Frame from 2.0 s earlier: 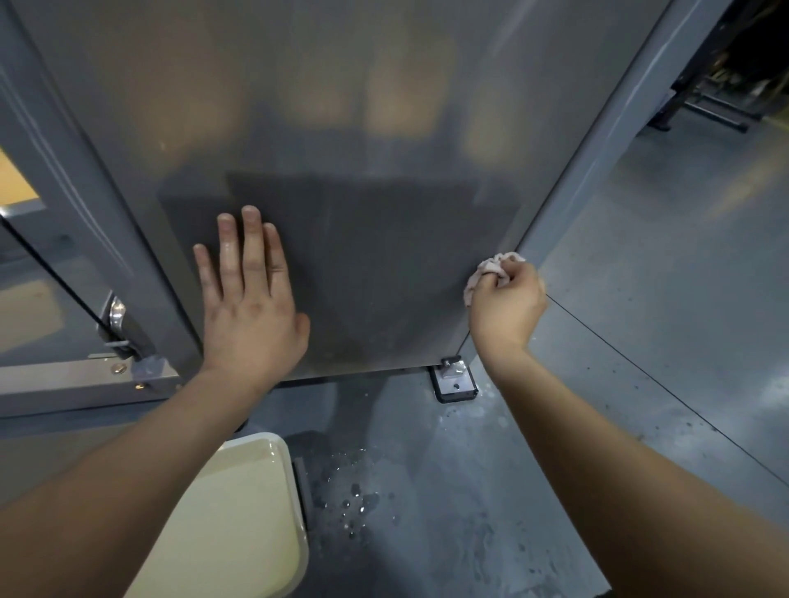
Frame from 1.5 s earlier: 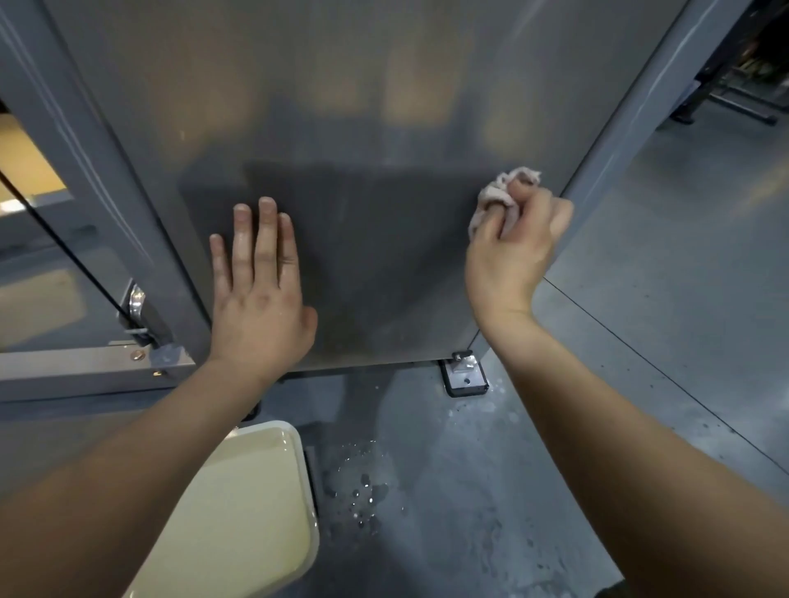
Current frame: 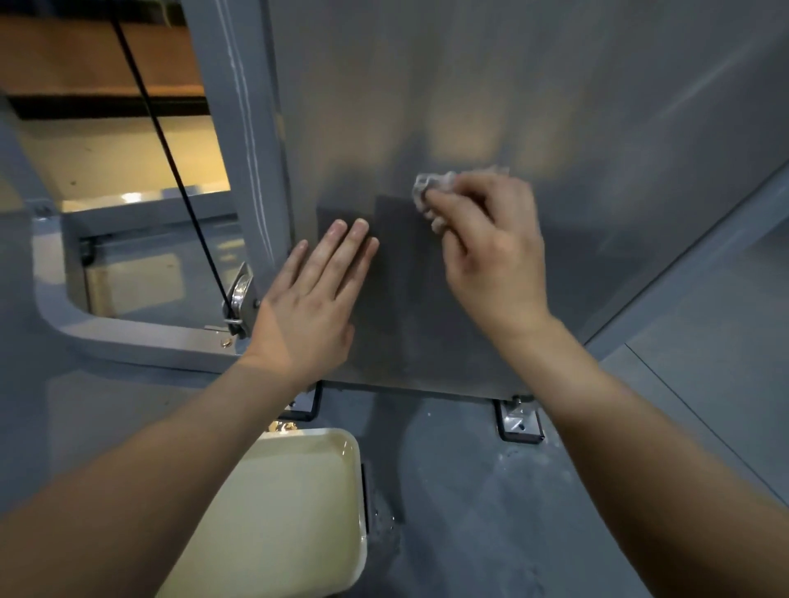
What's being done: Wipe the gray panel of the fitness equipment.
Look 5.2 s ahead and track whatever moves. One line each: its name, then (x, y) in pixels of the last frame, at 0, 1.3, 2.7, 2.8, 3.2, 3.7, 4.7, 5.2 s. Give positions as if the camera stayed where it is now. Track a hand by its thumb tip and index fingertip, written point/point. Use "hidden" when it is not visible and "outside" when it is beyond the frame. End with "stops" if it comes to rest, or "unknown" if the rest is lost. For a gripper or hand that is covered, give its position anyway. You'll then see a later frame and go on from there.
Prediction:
small whitish cloth: (435, 194) (431, 215) (598, 79) (474, 170) (466, 201) (488, 227) (498, 268) (484, 287)
left hand: (336, 320)/(361, 238) (382, 279)/(377, 175) (381, 282)/(378, 175) (385, 280)/(377, 175) (390, 279)/(377, 178) (397, 280)/(378, 180) (443, 279)/(451, 252) (453, 273)/(463, 290)
right hand: (463, 204)/(440, 189) (448, 234)/(439, 213) (595, 126)/(602, 79) (485, 190)/(471, 165) (486, 211)/(466, 195) (515, 241)/(493, 221) (524, 244)/(516, 252) (509, 255)/(502, 289)

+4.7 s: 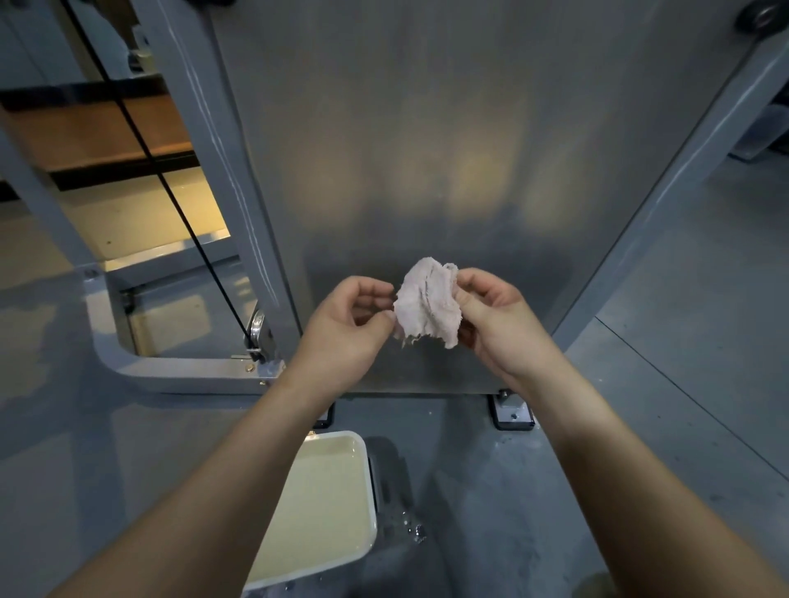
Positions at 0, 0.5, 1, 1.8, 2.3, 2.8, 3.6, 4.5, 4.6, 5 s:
small whitish cloth: (428, 302) (423, 315) (407, 329) (400, 357) (404, 350) (422, 351) (455, 320) (429, 246) (469, 246) (423, 234)
left hand: (392, 313)/(394, 294) (400, 307)/(408, 319) (347, 266)/(396, 300) (352, 306)/(362, 308) (383, 346)/(385, 349) (393, 350)/(410, 350) (437, 289)/(399, 290) (351, 279)/(344, 192) (344, 277)/(345, 189) (333, 284)/(345, 193)
right hand: (443, 284)/(437, 290) (440, 289)/(437, 315) (445, 270)/(428, 320) (449, 289)/(438, 303) (431, 311)/(437, 331) (434, 319)/(434, 295) (446, 308)/(469, 315) (435, 257)/(427, 246) (481, 259)/(473, 248) (436, 245)/(424, 237)

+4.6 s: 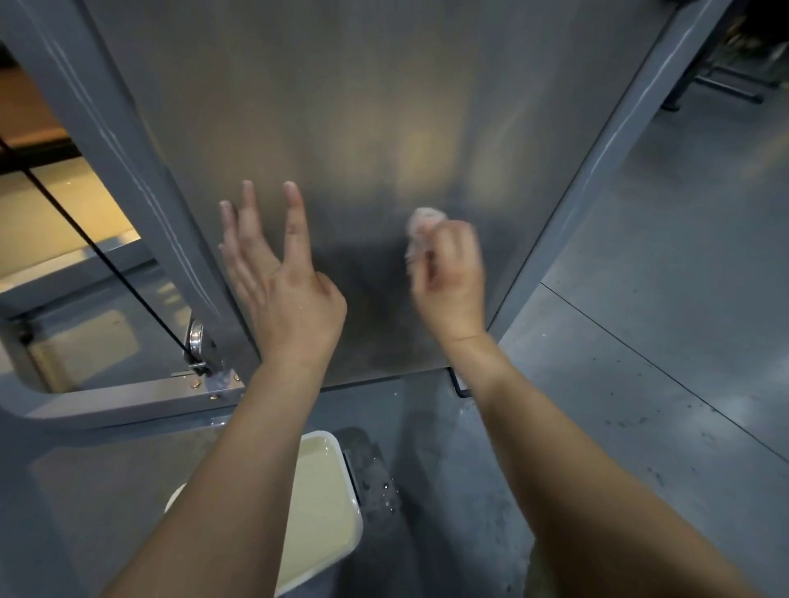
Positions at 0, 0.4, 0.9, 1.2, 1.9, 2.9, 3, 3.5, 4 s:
small whitish cloth: (423, 231) (374, 223) (418, 162) (394, 182) (375, 217) (382, 106) (359, 214) (356, 234) (350, 99)
left hand: (295, 279)/(283, 182) (283, 288)/(283, 186) (279, 277)/(281, 193) (291, 276)/(281, 183) (297, 272)/(286, 185) (293, 255)/(241, 143) (289, 255)/(241, 141) (283, 252)/(245, 132) (280, 250)/(246, 135)
right hand: (436, 242)/(426, 231) (390, 234)/(376, 225) (434, 181)/(421, 158) (418, 199)/(389, 175) (399, 232)/(371, 217) (416, 148)/(379, 107) (399, 233)/(357, 210) (389, 246)/(357, 235) (374, 126)/(344, 101)

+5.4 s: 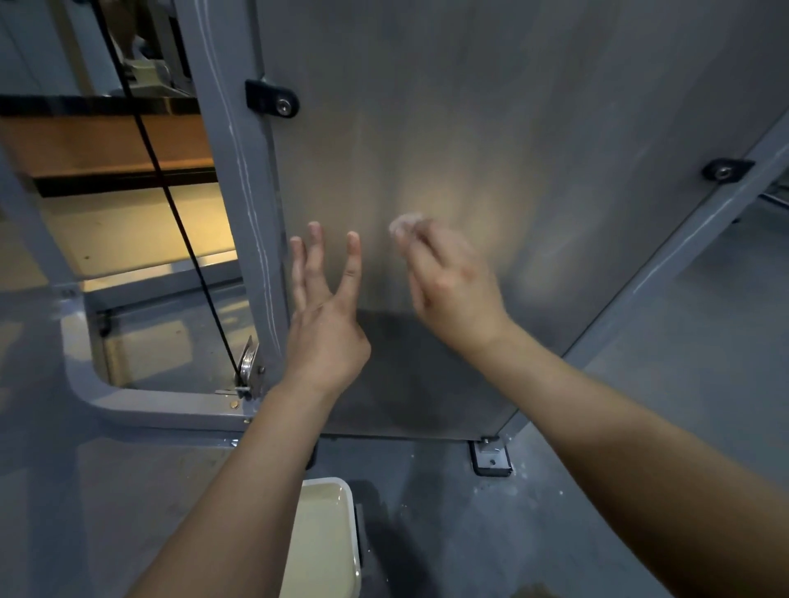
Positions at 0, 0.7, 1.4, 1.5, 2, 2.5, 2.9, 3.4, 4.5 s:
small whitish cloth: (406, 227) (403, 288) (425, 310) (434, 340) (558, 318) (559, 270) (532, 267) (486, 297) (669, 132)
left hand: (336, 325)/(353, 227) (329, 328)/(352, 227) (347, 326)/(353, 227) (348, 321)/(353, 228) (439, 289)/(469, 221) (446, 223)/(467, 140) (442, 216)/(468, 138) (438, 219)/(471, 138) (464, 168)/(518, 85)
right hand: (422, 258)/(402, 228) (421, 309)/(401, 288) (451, 327)/(427, 308) (457, 367)/(431, 345) (580, 309)/(581, 302) (600, 268)/(607, 255) (547, 260)/(563, 260) (504, 292)/(502, 300) (669, 130)/(669, 139)

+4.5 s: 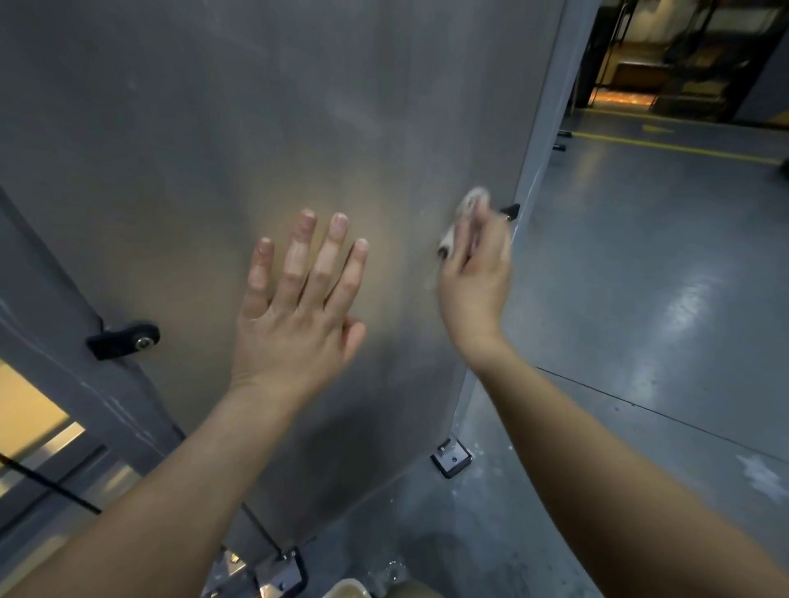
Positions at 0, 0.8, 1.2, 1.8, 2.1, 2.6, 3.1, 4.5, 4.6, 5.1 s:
small whitish cloth: (466, 216) (482, 176) (478, 167) (450, 191) (469, 169) (412, 171) (374, 238) (379, 83) (336, 188) (352, 123)
left hand: (338, 303)/(351, 230) (339, 304)/(352, 232) (339, 308)/(353, 231) (296, 266)/(263, 163) (292, 268)/(266, 166) (295, 269)/(268, 166) (295, 270)/(268, 169) (239, 228)/(189, 125) (241, 230)/(192, 129) (240, 237)/(188, 130)
right hand: (466, 219)/(467, 216) (493, 180)/(493, 181) (490, 168)/(489, 168) (450, 192)/(459, 179) (470, 178)/(470, 161) (409, 189)/(407, 167) (385, 236)/(375, 221) (390, 114)/(377, 68) (351, 197)/(333, 173) (357, 137)/(352, 113)

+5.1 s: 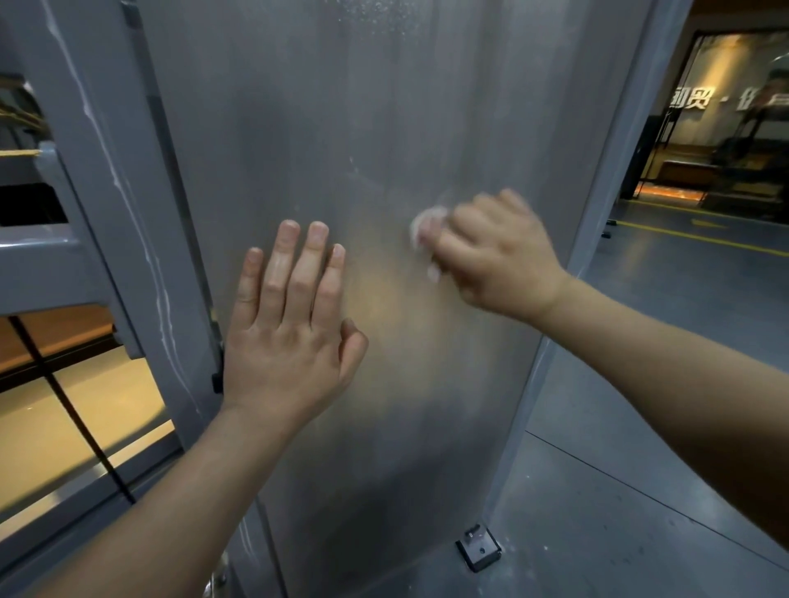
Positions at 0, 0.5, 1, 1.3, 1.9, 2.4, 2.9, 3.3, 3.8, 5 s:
small whitish cloth: (429, 232) (433, 186) (376, 289) (372, 238) (373, 139) (347, 239) (363, 103) (356, 128) (324, 220) (294, 177)
left hand: (335, 309)/(319, 235) (336, 311)/(319, 236) (337, 313)/(318, 238) (337, 314)/(315, 244) (334, 316)/(312, 260) (330, 317)/(310, 281) (330, 320)/(316, 290) (327, 320)/(311, 299) (308, 376)/(293, 325) (291, 445)/(272, 364)
right hand: (432, 242)/(430, 224) (438, 208)/(435, 178) (390, 292)/(385, 283) (381, 254)/(376, 236) (379, 152)/(386, 126) (364, 238)/(356, 224) (375, 124)/(374, 100) (366, 155)/(358, 125) (345, 235)/(327, 213) (309, 209)/(300, 171)

